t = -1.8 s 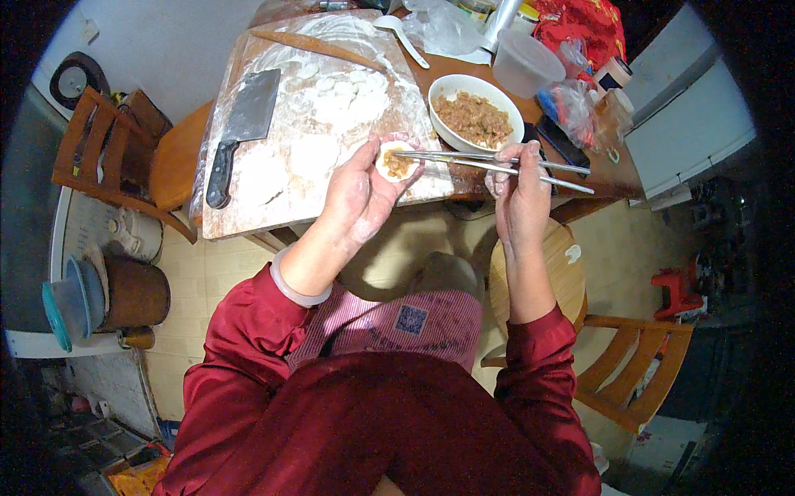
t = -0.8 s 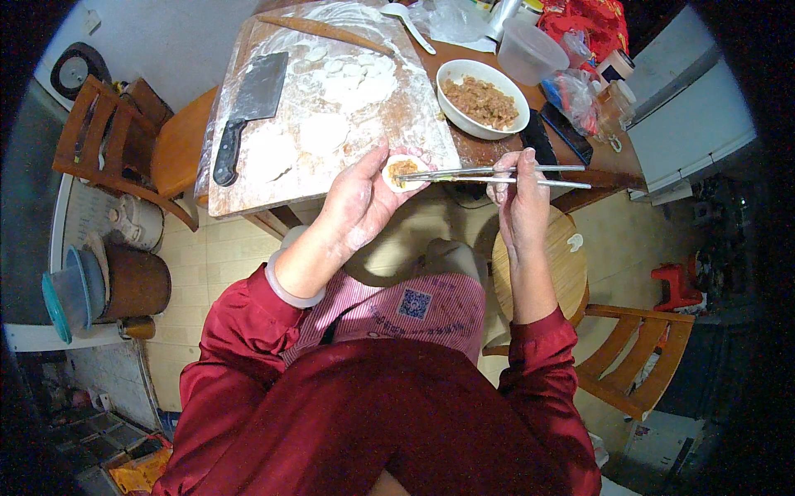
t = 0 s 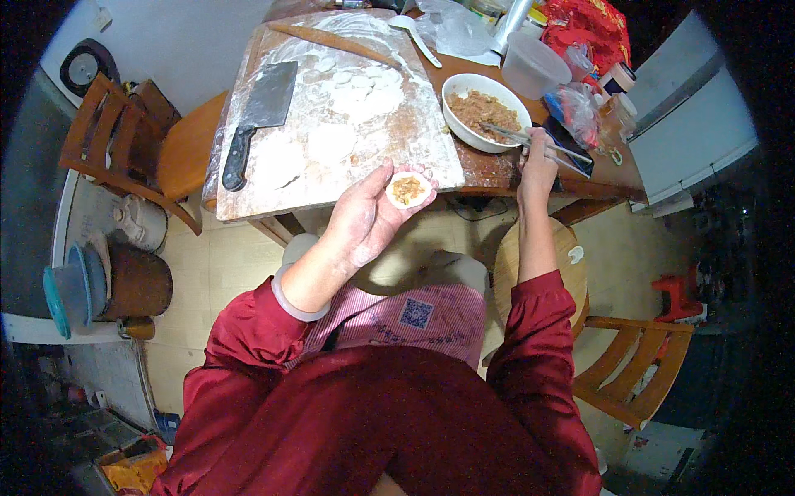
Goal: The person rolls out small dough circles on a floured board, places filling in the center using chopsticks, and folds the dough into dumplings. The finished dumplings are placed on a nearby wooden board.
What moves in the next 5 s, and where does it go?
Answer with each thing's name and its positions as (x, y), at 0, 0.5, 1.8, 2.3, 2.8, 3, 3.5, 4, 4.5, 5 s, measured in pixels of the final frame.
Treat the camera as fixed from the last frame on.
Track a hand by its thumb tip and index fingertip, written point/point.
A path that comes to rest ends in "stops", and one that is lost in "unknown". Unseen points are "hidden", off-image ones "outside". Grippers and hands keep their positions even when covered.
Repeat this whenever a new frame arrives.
round white dumpling wrapper: (409, 190) (413, 203) (390, 203) (393, 203) (394, 208) (395, 209) (393, 215) (397, 216) (394, 217) (390, 227)
left hand: (381, 162)/(411, 166) (393, 171)/(423, 177) (392, 213)/(387, 186) (392, 216)/(389, 187) (397, 221)/(395, 190) (397, 221)/(393, 188) (393, 227)/(392, 187) (410, 237)/(415, 210) (400, 229)/(407, 209) (403, 237)/(412, 225)
right hand: (535, 130)/(525, 137) (429, 219)/(437, 205) (417, 208)/(421, 187) (417, 212)/(421, 202) (420, 214)/(418, 201) (422, 214)/(420, 204) (412, 225)/(411, 207) (415, 218)/(414, 208) (412, 221)/(409, 213) (411, 223)/(407, 215)

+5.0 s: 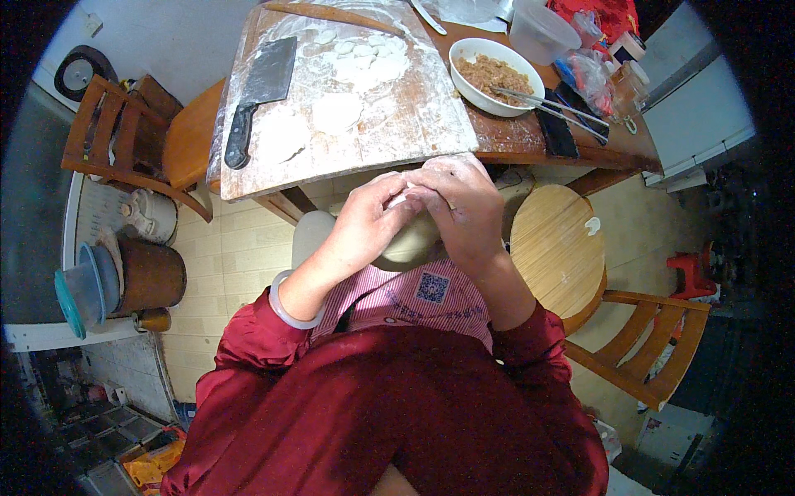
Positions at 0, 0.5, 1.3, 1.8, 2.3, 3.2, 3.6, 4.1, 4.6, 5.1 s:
round white dumpling wrapper: (402, 195) (416, 199) (413, 186) (409, 177) (404, 171) (411, 176) (441, 176) (578, 242) (581, 232) (590, 230)
left hand: (417, 205)/(426, 192) (418, 202)/(429, 195) (408, 180)/(424, 173) (400, 176)/(409, 164) (403, 180)/(406, 154) (406, 195)/(406, 135) (426, 194)/(430, 149) (455, 227)/(452, 191) (457, 222)/(453, 188) (456, 235)/(459, 200)
right hand: (424, 189)/(420, 181) (423, 180)/(422, 176) (428, 172)/(426, 166) (431, 168)/(434, 166) (428, 173)/(428, 177) (411, 186)/(414, 154) (437, 188)/(453, 163) (577, 244)/(583, 242) (579, 235)/(585, 236) (583, 170)/(599, 169)

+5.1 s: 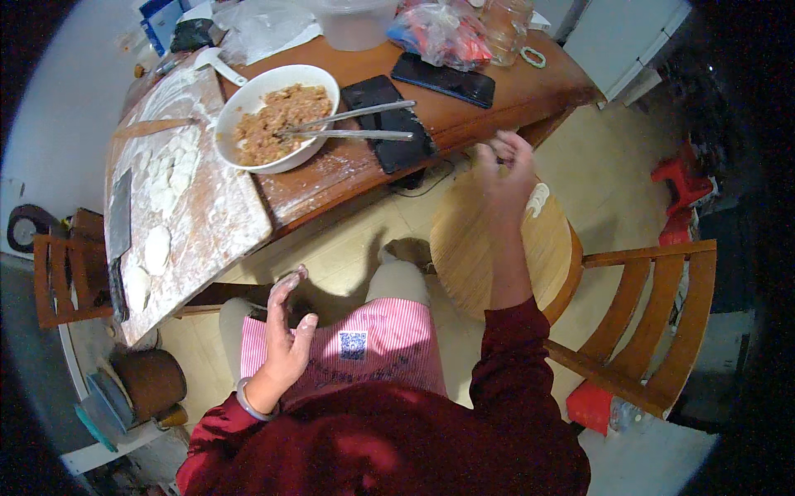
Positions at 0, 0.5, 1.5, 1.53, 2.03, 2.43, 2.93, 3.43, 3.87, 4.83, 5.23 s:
pair of metal chopsticks: (348, 124) (348, 124) (348, 124) (348, 124) (348, 124) (352, 118) (269, 159) (183, 146) (220, 137) (228, 177) (147, 279)
round white dumpling wrapper: (157, 249) (157, 249) (163, 238) (163, 237) (133, 260) (205, 320) (187, 274) (201, 185) (218, 155) stops
left hand: (312, 317)/(298, 280) (189, 325)/(169, 305) (164, 225)/(158, 219) (163, 226)/(157, 220) (129, 248)/(132, 244) (189, 309)/(204, 293) (176, 262)/(191, 244) (191, 175)/(204, 157) (211, 149)/(218, 133) (213, 152)/(218, 133) (214, 158)/(222, 142)
right hand: (479, 151)/(503, 139) (380, 128)/(416, 80) (403, 174)/(439, 138) (404, 172)/(439, 135) (369, 141)/(412, 94) (374, 119)/(402, 82) (310, 117)/(328, 99) (261, 83)/(274, 99) (275, 97)/(276, 109) (292, 130)/(280, 133) (235, 225)/(221, 203)

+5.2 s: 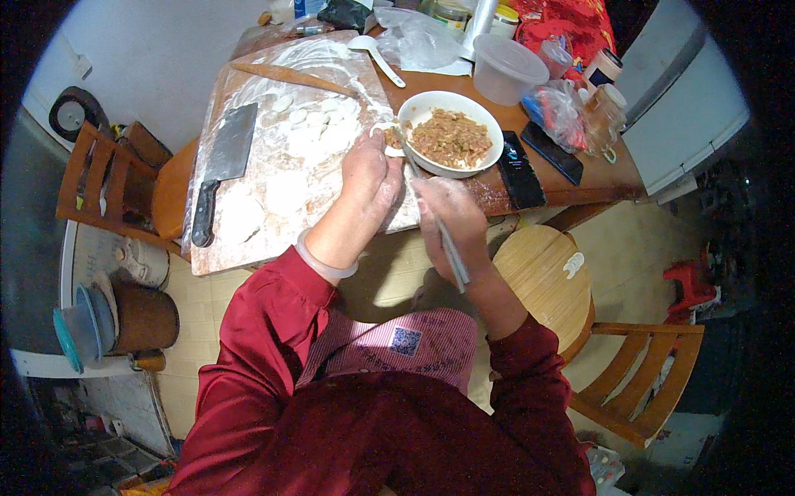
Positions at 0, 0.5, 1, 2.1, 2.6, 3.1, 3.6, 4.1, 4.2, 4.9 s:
pair of metal chopsticks: (431, 211) (481, 146) (475, 158) (484, 152) (478, 163) (449, 207) (482, 167) (483, 159) (480, 161) (493, 152)
left hand: (375, 137)/(383, 127) (370, 133)/(380, 126) (371, 128)/(384, 123) (366, 132)/(383, 126) (365, 130)/(384, 125) (363, 129)/(386, 123) (370, 133)/(392, 127) (371, 133)/(394, 127) (370, 133)/(392, 127) (375, 126)/(396, 118)
right hand: (425, 202)/(420, 180) (477, 130)/(466, 128) (471, 142)/(455, 140) (497, 138)/(475, 136) (484, 151)/(465, 149) (448, 195)/(438, 187) (498, 151)/(473, 150) (512, 145)/(485, 146) (512, 146)/(486, 148) (529, 142)/(501, 143)

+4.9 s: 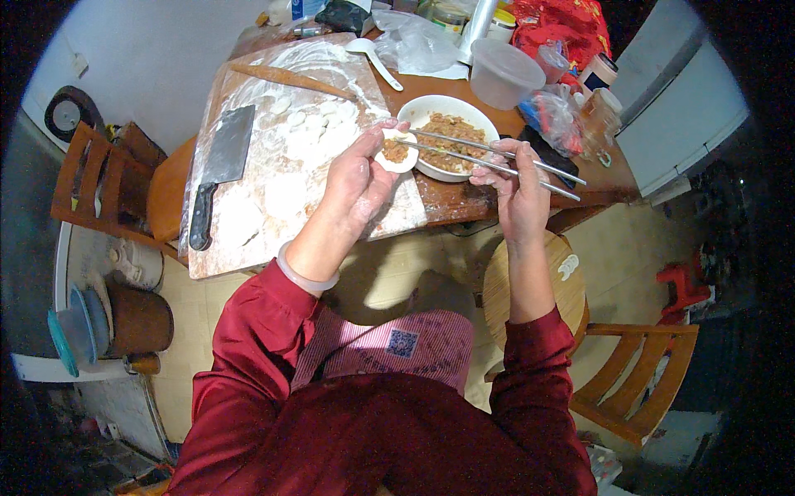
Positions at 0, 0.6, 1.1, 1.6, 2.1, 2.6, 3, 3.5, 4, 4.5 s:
pair of metal chopsticks: (492, 157) (495, 152) (516, 152) (497, 152) (495, 147) (478, 153) (476, 172) (422, 214) (475, 171) (459, 190)
round white dumpling wrapper: (396, 150) (406, 145) (383, 146) (376, 156) (378, 148) (384, 147) (388, 145) (384, 149) (378, 162) (371, 184)
left hand: (374, 129)/(395, 122) (387, 130)/(404, 128) (361, 135)/(377, 131) (358, 141)/(372, 138) (360, 134)/(373, 132) (365, 133)/(384, 132) (369, 132)/(387, 131) (363, 137)/(382, 133) (353, 148)/(377, 138) (341, 166)/(369, 160)
right hand: (527, 147)/(500, 148) (534, 146)/(510, 146) (529, 135)/(506, 140) (504, 133)/(482, 143) (499, 131)/(480, 137) (472, 143)/(458, 143) (473, 162)/(458, 155) (416, 221)/(408, 199) (505, 157)/(480, 160) (503, 173)/(479, 178)

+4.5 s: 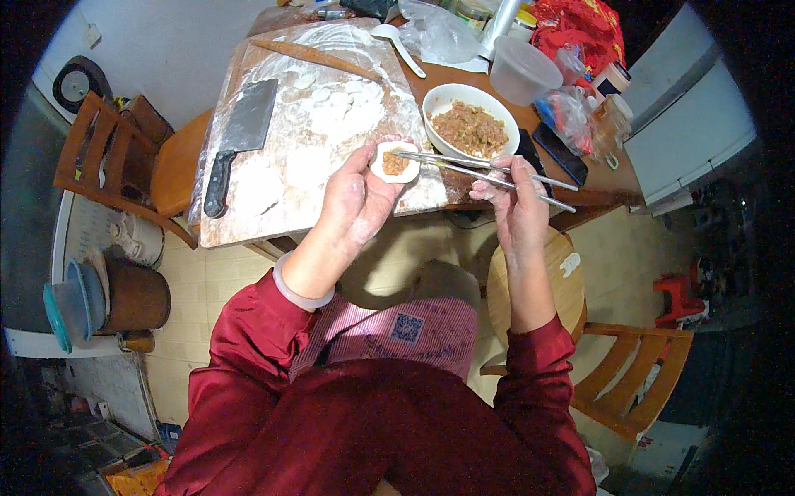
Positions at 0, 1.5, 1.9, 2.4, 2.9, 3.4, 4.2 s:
pair of metal chopsticks: (487, 171) (528, 160) (524, 170) stops
round white dumpling wrapper: (395, 162) (384, 215) (389, 227) (391, 238) (389, 245) (382, 243) (383, 236)
left hand: (367, 142)/(394, 139) (355, 190)/(383, 188) (360, 202)/(394, 201) (367, 212)/(400, 206) (407, 261)/(412, 223) (390, 254)/(389, 223) (382, 247)/(384, 219)
right hand: (524, 161)/(501, 164) (529, 142)/(518, 144) (432, 245)/(439, 230) (416, 257)/(415, 242) (403, 241)/(401, 231) (403, 239)/(402, 226) (411, 238)/(414, 225)

